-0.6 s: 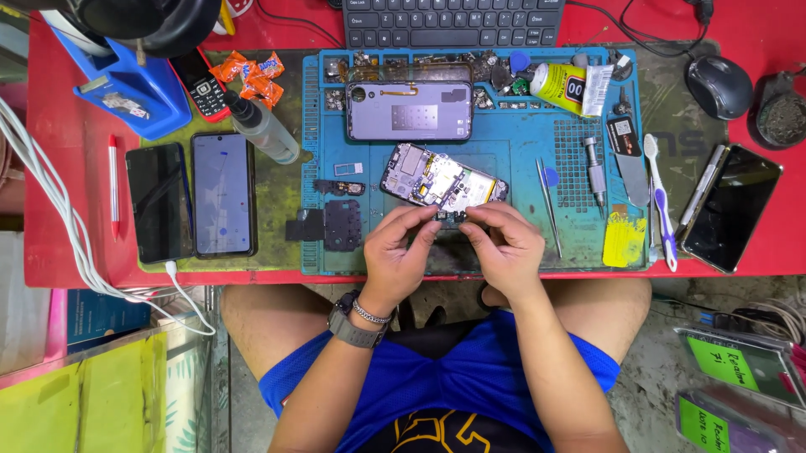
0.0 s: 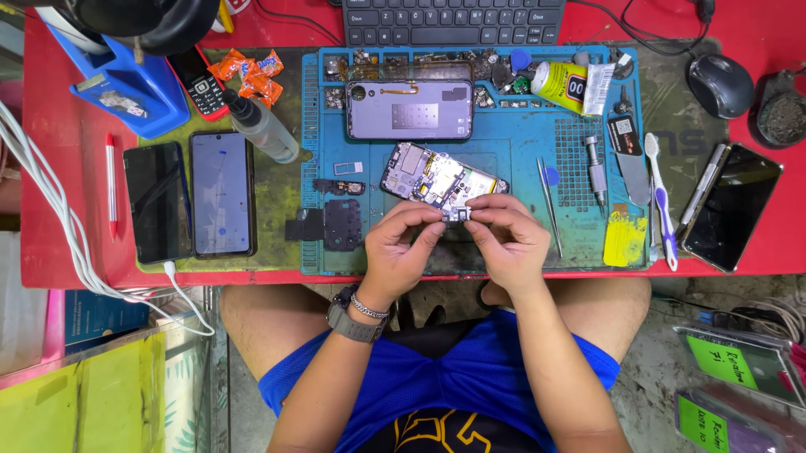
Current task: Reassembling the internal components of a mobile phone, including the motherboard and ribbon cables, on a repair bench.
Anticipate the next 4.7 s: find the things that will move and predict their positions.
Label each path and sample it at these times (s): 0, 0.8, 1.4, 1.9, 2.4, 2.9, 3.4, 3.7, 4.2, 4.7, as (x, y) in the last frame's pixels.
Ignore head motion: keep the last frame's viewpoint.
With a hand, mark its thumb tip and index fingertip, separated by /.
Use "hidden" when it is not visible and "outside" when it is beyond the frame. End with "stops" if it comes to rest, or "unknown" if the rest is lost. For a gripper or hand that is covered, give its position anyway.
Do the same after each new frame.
small phone charging circuit board: (456, 215) (507, 221) (506, 220) (506, 221) (498, 241) (499, 236) (499, 240) (501, 240) (501, 241) (494, 227)
left hand: (442, 222)/(441, 213) (478, 233)/(473, 210) (481, 229)/(480, 201) (482, 234)/(480, 212) (482, 256)/(473, 228) (489, 253)/(491, 248) (482, 265)/(486, 255) (488, 260)/(488, 247) (487, 264)/(486, 254) (475, 237)/(474, 223)
right hand: (465, 221)/(473, 214) (525, 230)/(556, 215) (541, 224)/(549, 215) (531, 236)/(545, 214) (519, 257)/(530, 246) (515, 227)/(508, 236) (507, 245)/(512, 238) (510, 240)/(516, 240) (514, 243)/(515, 240) (513, 229)/(513, 231)

